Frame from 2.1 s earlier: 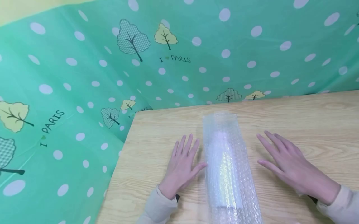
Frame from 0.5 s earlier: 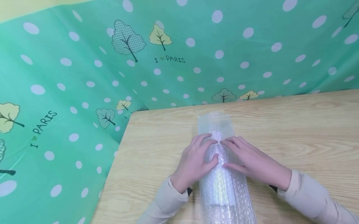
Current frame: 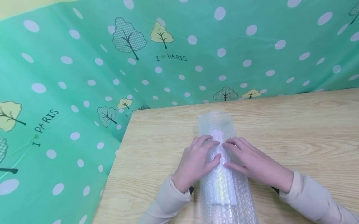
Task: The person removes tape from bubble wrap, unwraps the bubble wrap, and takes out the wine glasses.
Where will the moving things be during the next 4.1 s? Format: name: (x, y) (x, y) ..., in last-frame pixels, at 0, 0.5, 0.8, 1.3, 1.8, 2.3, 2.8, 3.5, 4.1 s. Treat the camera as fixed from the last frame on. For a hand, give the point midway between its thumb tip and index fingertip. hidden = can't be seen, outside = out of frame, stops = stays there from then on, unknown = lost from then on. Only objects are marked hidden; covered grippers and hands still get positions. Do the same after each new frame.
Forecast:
left hand: (218, 150) (217, 150) (214, 149) (214, 150) (212, 149) (211, 150) (211, 148) (209, 147) (206, 148)

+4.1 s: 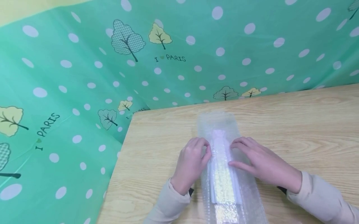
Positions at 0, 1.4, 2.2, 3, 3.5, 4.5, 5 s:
clear bubble wrap sheet: (228, 169) (228, 169) (228, 169) (226, 169) (229, 169) (240, 169) (242, 169)
left hand: (207, 148) (201, 149) (199, 150) (191, 151) (184, 154) (176, 154) (169, 148)
right hand: (228, 157) (230, 157) (226, 162) (244, 154) (257, 144) (287, 142) (291, 137)

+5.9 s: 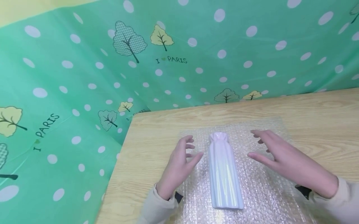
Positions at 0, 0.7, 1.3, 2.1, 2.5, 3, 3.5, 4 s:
white ribbed vase: (224, 172) (224, 172) (223, 171) (226, 163) (226, 159) (226, 148) (227, 142) (228, 140)
left hand: (195, 146) (210, 150) (216, 154) (216, 146) (216, 144) (216, 139) (218, 139) (220, 141)
right hand: (250, 143) (229, 154) (225, 156) (230, 150) (231, 147) (233, 141) (234, 140) (237, 141)

